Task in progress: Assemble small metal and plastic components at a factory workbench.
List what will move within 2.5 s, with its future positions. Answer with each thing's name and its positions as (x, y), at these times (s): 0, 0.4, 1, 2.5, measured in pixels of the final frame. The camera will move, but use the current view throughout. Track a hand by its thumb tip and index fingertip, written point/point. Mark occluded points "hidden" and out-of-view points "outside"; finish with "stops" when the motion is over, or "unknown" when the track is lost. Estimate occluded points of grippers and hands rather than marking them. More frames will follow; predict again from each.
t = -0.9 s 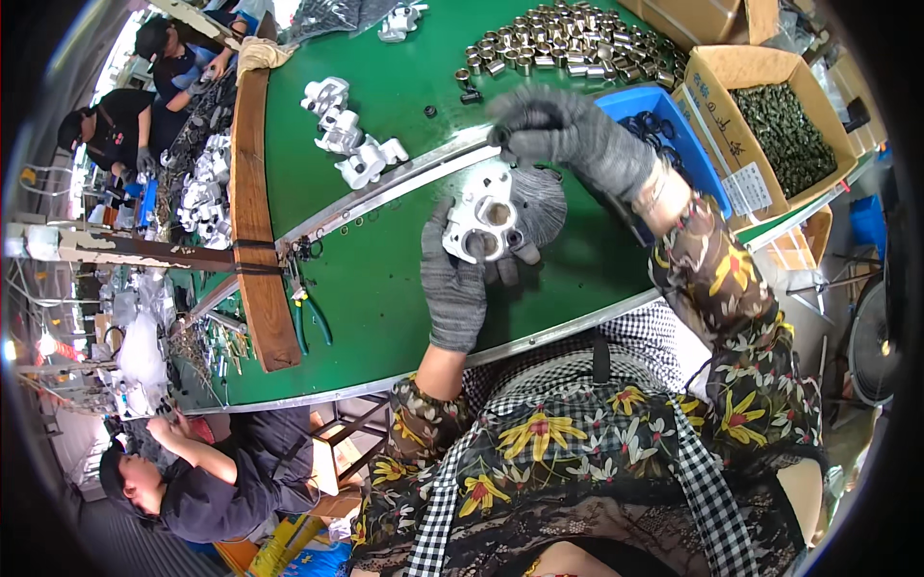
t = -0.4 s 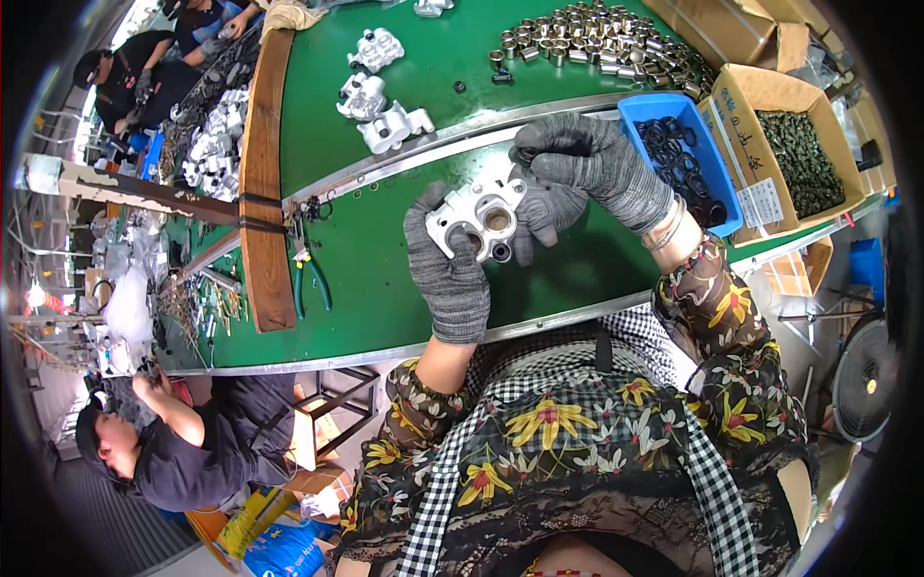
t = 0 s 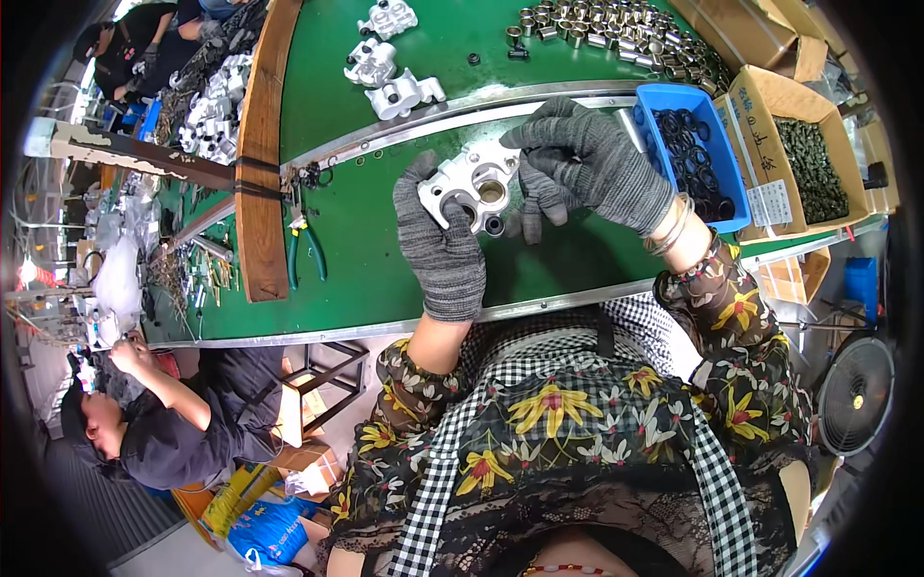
silver aluminum brake caliper body: (471, 188) (469, 193) (466, 203) (255, 94)
left hand: (463, 195)/(423, 163) (467, 196)/(426, 171) (468, 212)/(422, 188) (227, 110)/(225, 104)
right hand: (534, 158)/(515, 142) (513, 180)/(506, 174) (505, 178)/(504, 176) (402, 51)/(400, 56)

